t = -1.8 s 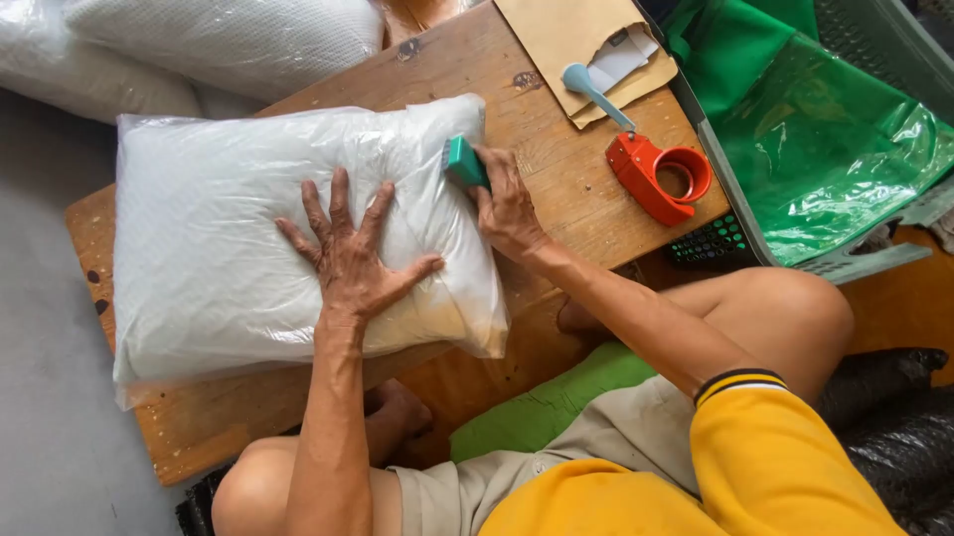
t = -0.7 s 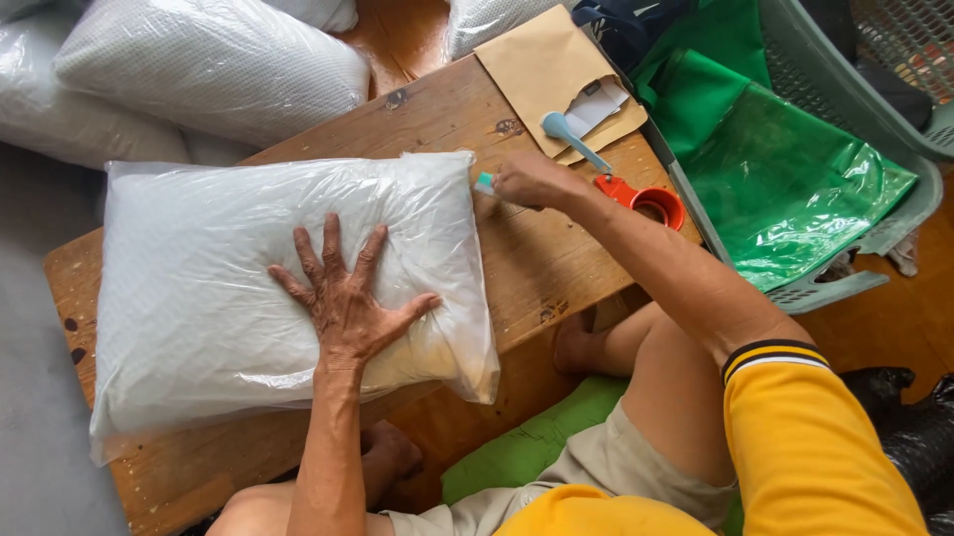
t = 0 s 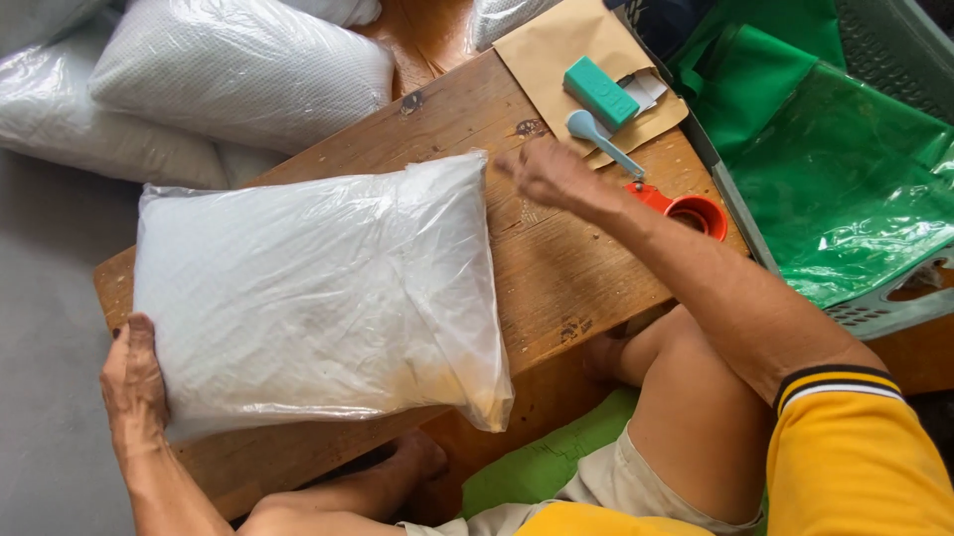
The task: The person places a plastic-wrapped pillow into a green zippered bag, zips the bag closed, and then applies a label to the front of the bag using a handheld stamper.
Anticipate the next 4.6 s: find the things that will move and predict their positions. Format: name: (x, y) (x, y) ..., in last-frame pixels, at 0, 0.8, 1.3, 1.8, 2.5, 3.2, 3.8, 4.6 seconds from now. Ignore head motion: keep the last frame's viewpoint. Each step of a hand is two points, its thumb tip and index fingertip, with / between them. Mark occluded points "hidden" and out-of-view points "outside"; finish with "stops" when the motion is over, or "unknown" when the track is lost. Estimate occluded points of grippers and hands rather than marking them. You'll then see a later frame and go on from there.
plastic-wrapped white pillow: (320, 298) (367, 282) (366, 261) stops
green zippered bag with clear panel: (820, 156) (820, 156) (820, 156) (786, 167) (800, 152) (582, 177) (350, 204) (341, 216)
left hand: (134, 310)/(154, 319) (257, 349)/(146, 314) (416, 323)/(357, 228) (415, 307)/(358, 219) (427, 272)/(378, 196) (419, 280)/(335, 208) (343, 263)/(327, 255) (109, 275)/(170, 232)
right hand: (489, 156)/(528, 187) (473, 193)/(504, 147) (632, 104)/(639, 103) outside outside unknown

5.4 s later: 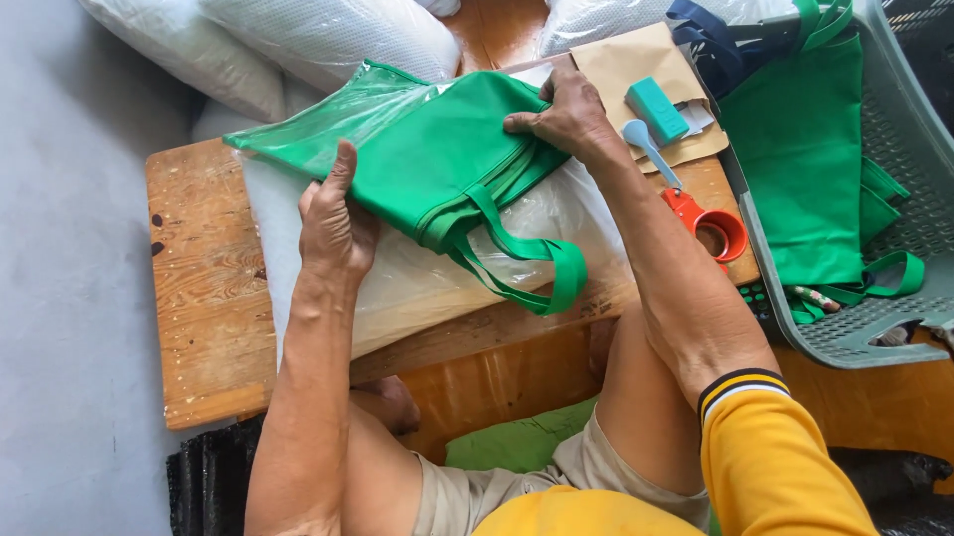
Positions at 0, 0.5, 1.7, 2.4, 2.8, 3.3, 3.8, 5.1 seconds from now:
plastic-wrapped white pillow: (417, 238) (417, 238) (417, 238) (453, 253) (471, 303) (475, 273) stops
green zippered bag with clear panel: (417, 149) (409, 124) (348, 82) (403, 119) (427, 153) (388, 126) (414, 126) (443, 117)
left hand: (344, 141)/(348, 146) (432, 204)/(358, 125) (228, 136)/(168, 87) (289, 191)/(289, 193) (292, 239)/(289, 240) (269, 198)/(255, 164) (210, 145)/(229, 135) (332, 142)/(310, 116)
right hand: (502, 120)/(542, 97) (521, 70)/(535, 67) (568, 57)/(588, 31) (551, 137)/(568, 134) (579, 196)/(602, 184) (584, 95)/(599, 85) (562, 136)/(568, 129) (556, 147)/(569, 145)

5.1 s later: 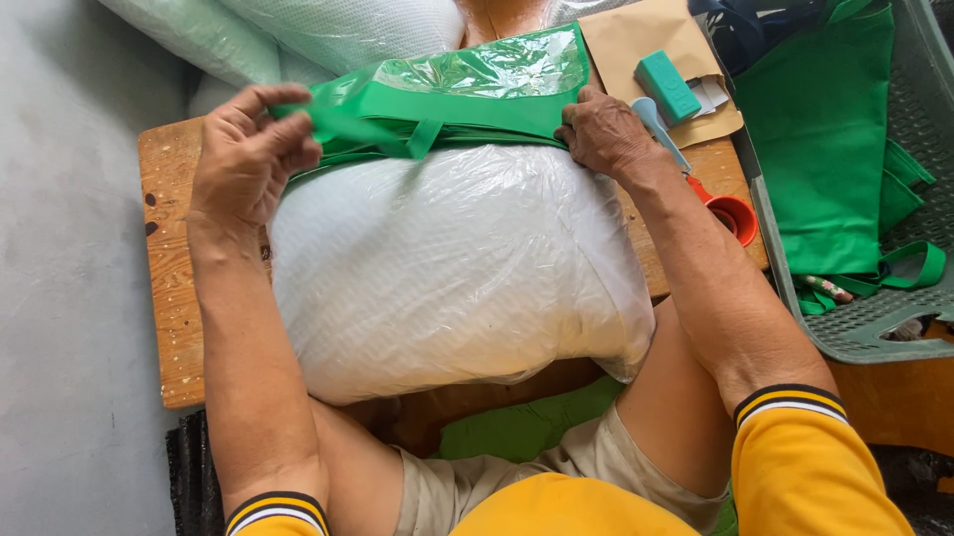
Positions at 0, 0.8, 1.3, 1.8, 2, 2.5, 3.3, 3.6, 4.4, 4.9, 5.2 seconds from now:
green zippered bag with clear panel: (432, 97) (404, 104) (402, 99) (398, 90) (407, 90) (412, 87) (398, 92) (392, 96) (393, 96) (414, 92) (420, 87)
left hand: (309, 124)/(287, 95) (334, 152)/(320, 138) (347, 157)/(330, 165) (344, 148)/(251, 79) (334, 151)/(277, 110) (301, 112)/(297, 110) (247, 99)/(257, 121) (302, 111)/(290, 112) (271, 112)/(261, 121) (293, 140)/(216, 102) (317, 136)/(289, 105)
right hand: (555, 129)/(570, 127) (551, 116)/(572, 74) (540, 97)/(573, 67) (555, 99)/(585, 89) (604, 74)/(596, 76) (605, 51)/(591, 31) (554, 50)/(552, 25) (594, 77)/(577, 69) (585, 46)/(584, 49) (587, 49)/(574, 33) (583, 56)/(570, 41)

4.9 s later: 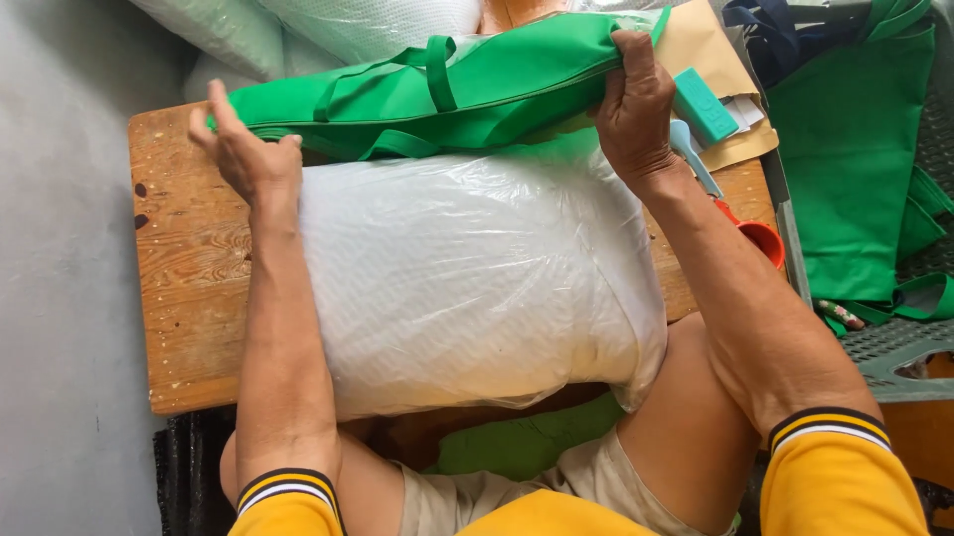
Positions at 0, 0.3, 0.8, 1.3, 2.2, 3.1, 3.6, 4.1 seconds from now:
green zippered bag with clear panel: (432, 92) (438, 87) (412, 80) (427, 90) (409, 101) (377, 79) (388, 71) (392, 70)
left hand: (297, 134)/(216, 90) (323, 130)/(294, 95) (226, 104)/(230, 132) (254, 144)/(227, 148) (321, 145)/(311, 144) (289, 55)/(309, 30) (306, 62)/(330, 38) (311, 68)/(336, 46)
right hand: (625, 60)/(612, 41) (621, 67)/(607, 51) (605, 63)/(594, 41) (653, 96)/(636, 74) (588, 113)/(605, 80) (495, 130)/(532, 53) (483, 123)/(510, 91) (563, 101)/(549, 65)

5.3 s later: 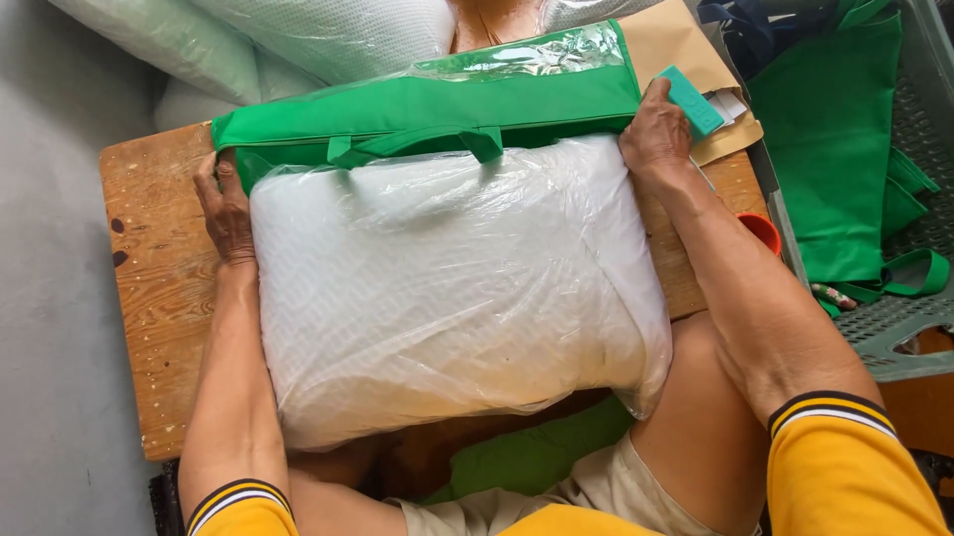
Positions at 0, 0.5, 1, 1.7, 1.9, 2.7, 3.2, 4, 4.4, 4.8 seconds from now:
plastic-wrapped white pillow: (459, 287) (455, 286) (441, 291) (452, 284) (455, 282) (458, 283) (458, 283) (459, 292) (450, 269) (452, 280)
green zippered bag with clear panel: (429, 101) (430, 98) (416, 105) (417, 114) (420, 111) (414, 110) (422, 128) (413, 135) (384, 137) (376, 144)
left hand: (229, 166)/(219, 150) (245, 190)/(208, 159) (216, 222)/(199, 193) (236, 249)/(225, 208) (237, 256)/(240, 205) (255, 259)/(250, 198) (231, 255)/(235, 213) (247, 290)/(246, 265) (245, 325)/(266, 300) (242, 294)/(223, 280)
right hand: (643, 125)/(652, 100) (645, 126)/(645, 106) (615, 164)/(610, 158) (612, 144)/(607, 140) (615, 122)/(612, 126) (611, 107)/(601, 106) (627, 121)/(619, 121) (417, 455)/(331, 408) (379, 398)/(313, 335) (548, 143)/(550, 119)

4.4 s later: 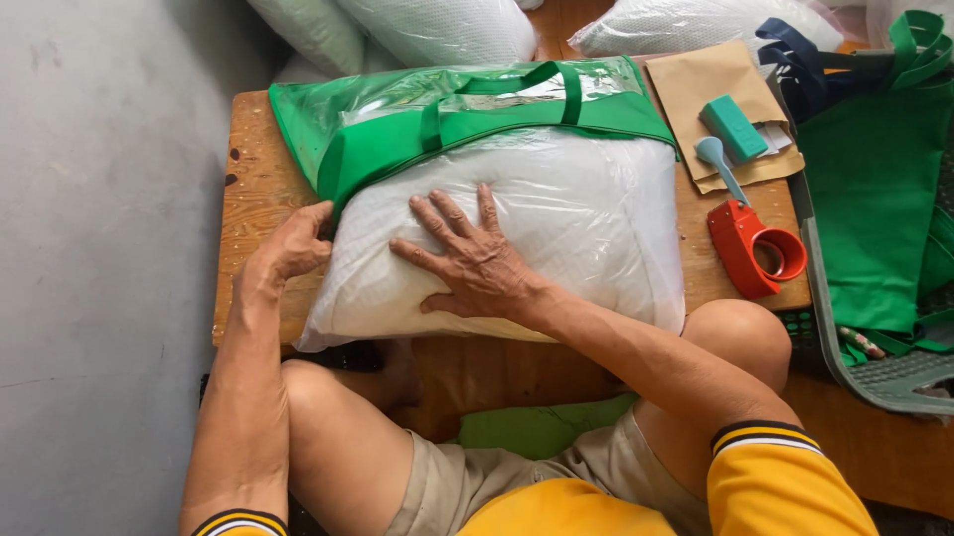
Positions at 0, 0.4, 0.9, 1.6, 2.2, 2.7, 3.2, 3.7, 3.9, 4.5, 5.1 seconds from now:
green zippered bag with clear panel: (470, 112) (469, 108) (465, 108) (482, 104) (502, 112) (507, 106) (508, 120) (506, 124) (500, 122) (463, 111) (462, 106)
left hand: (321, 246)/(341, 231) (336, 205)/(318, 198) (614, 344)/(639, 234) (610, 283)/(591, 190) (618, 274)/(590, 180) (623, 291)/(601, 191) (617, 286)/(599, 195) (321, 177)/(301, 161) (339, 190)/(346, 191) (341, 230)/(350, 224) (339, 199)/(312, 184)
right hand: (428, 316)/(390, 243) (614, 127)/(620, 104) (667, 152)/(654, 133) (669, 183)/(667, 162) (683, 223)/(668, 207) (610, 160)/(610, 135) (602, 203)/(610, 205) (595, 215)/(615, 177) (500, 238)/(560, 160) (428, 279)/(382, 252) (631, 112)/(634, 95)

